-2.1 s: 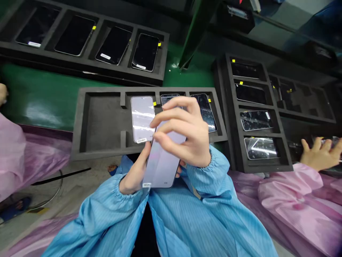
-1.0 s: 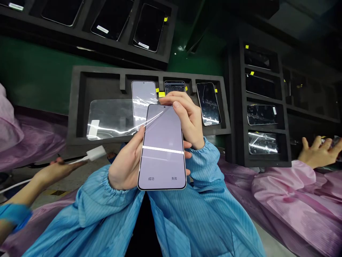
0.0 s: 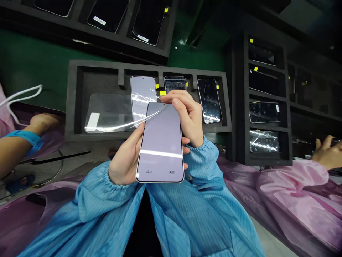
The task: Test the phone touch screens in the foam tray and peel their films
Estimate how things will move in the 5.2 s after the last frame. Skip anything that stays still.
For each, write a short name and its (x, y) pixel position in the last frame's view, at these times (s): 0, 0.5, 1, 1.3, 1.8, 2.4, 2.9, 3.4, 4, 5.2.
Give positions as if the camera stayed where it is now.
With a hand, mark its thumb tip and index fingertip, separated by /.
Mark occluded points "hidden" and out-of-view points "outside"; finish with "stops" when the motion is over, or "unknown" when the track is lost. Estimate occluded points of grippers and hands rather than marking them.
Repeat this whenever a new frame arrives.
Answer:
smartphone with white label and yellow tab: (161, 142) (150, 129) (87, 104) (103, 100) stops
clear protective screen film: (124, 113) (150, 128) (87, 104) (103, 100) stops
left hand: (147, 121)/(175, 125) (133, 116)/(152, 114) (43, 79)/(97, 94) (69, 77)/(93, 87) (88, 118)/(60, 100) (95, 119)/(62, 99) (97, 122)/(63, 100) (100, 124)/(65, 99) (101, 125)/(66, 99) (98, 122)/(66, 99)
right hand: (175, 97)/(163, 102) (146, 150)/(141, 124) (166, 124)/(159, 116) (156, 113)/(152, 105) (152, 127)/(145, 124) (147, 128)/(140, 123) (146, 129)/(139, 118) (145, 129)/(138, 117) (145, 130)/(138, 119) (145, 130)/(137, 109)

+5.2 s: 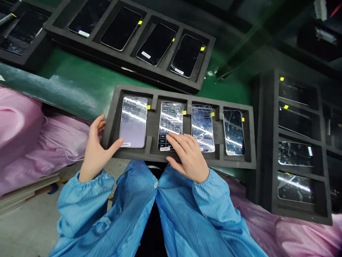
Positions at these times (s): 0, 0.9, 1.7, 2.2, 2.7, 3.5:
smartphone with white label and yellow tab: (134, 122) (134, 122) (111, 119) (40, 72) (127, 125) (129, 122)
clear protective screen film: (134, 122) (134, 122) (111, 119) (40, 72) (127, 125) (129, 122)
black foam tray with four phones: (184, 127) (183, 129) (162, 133) (138, 102) (178, 135) (179, 131)
left hand: (125, 140)/(104, 116) (118, 137)/(102, 120) (89, 138)/(89, 123) unknown
right hand: (167, 156)/(165, 136) (253, 147)/(262, 135) (228, 164)/(227, 154) (237, 148)/(239, 127) (258, 156)/(255, 145) (179, 134)/(173, 130)

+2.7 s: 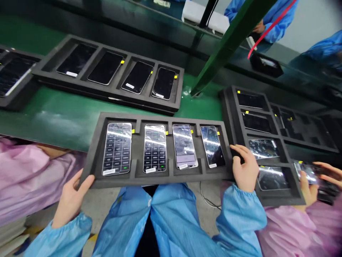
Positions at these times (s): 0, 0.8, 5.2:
left hand: (92, 173)/(92, 170) (115, 159)/(120, 142) (236, 149)/(252, 150)
right hand: (235, 156)/(232, 146) (167, 149)/(161, 146) outside

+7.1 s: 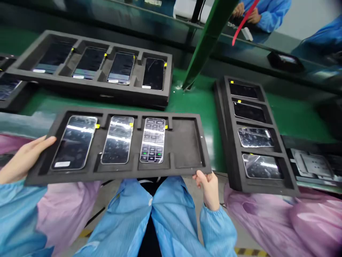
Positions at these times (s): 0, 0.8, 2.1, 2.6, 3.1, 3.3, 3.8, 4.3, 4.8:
black foam tray with three phones: (134, 144) (150, 137) stops
right hand: (198, 169)/(201, 176) (184, 135)/(179, 131) (185, 134)/(179, 134) (182, 138)/(180, 132) (181, 137)/(175, 142) (175, 125)/(173, 122) (174, 127)/(173, 124) (173, 128)/(173, 121) (174, 128)/(173, 125)

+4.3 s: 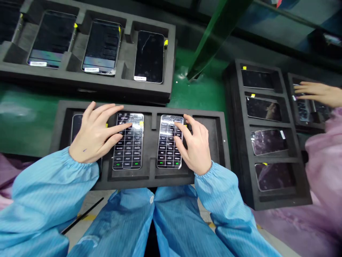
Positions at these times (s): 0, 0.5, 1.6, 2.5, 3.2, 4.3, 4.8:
left hand: (119, 133)/(130, 125) (106, 134)/(120, 119) (127, 127)/(130, 114) (127, 126)/(136, 116) (123, 136)/(131, 124) (109, 146)/(118, 132) (117, 154)/(128, 142)
right hand: (176, 135)/(176, 124) (177, 136)/(176, 130) (177, 128)/(175, 119) (187, 128)/(182, 124) (181, 134)/(176, 130) (166, 148)/(161, 140) (177, 146)/(172, 141)

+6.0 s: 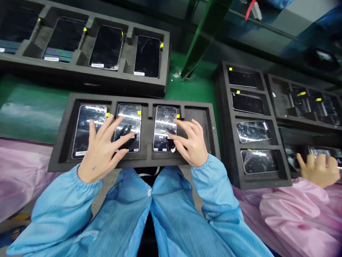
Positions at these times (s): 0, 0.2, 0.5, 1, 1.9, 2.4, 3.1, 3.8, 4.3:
left hand: (125, 147)/(135, 134) (123, 148)/(134, 138) (111, 150)/(124, 135) (115, 145)/(111, 123) (125, 168)/(135, 152) (120, 168)/(130, 145) (114, 163)/(128, 142) (108, 129)/(112, 122) (112, 130)/(117, 121)
right hand: (174, 138)/(168, 137) (174, 141)/(168, 141) (164, 144)/(159, 140) (163, 150)/(157, 149) (170, 152)/(163, 152) (172, 155)/(165, 152) (184, 140)/(177, 139) (183, 125)/(180, 125) (181, 138)/(177, 124)

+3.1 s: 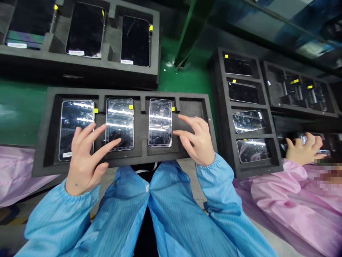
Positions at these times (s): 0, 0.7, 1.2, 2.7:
left hand: (106, 162)/(120, 138) (96, 125)/(101, 118) (103, 126)/(107, 116) (130, 112)/(134, 101)
right hand: (181, 133)/(173, 132) (179, 118)/(176, 118) (177, 131)/(172, 116) (160, 105)/(152, 102)

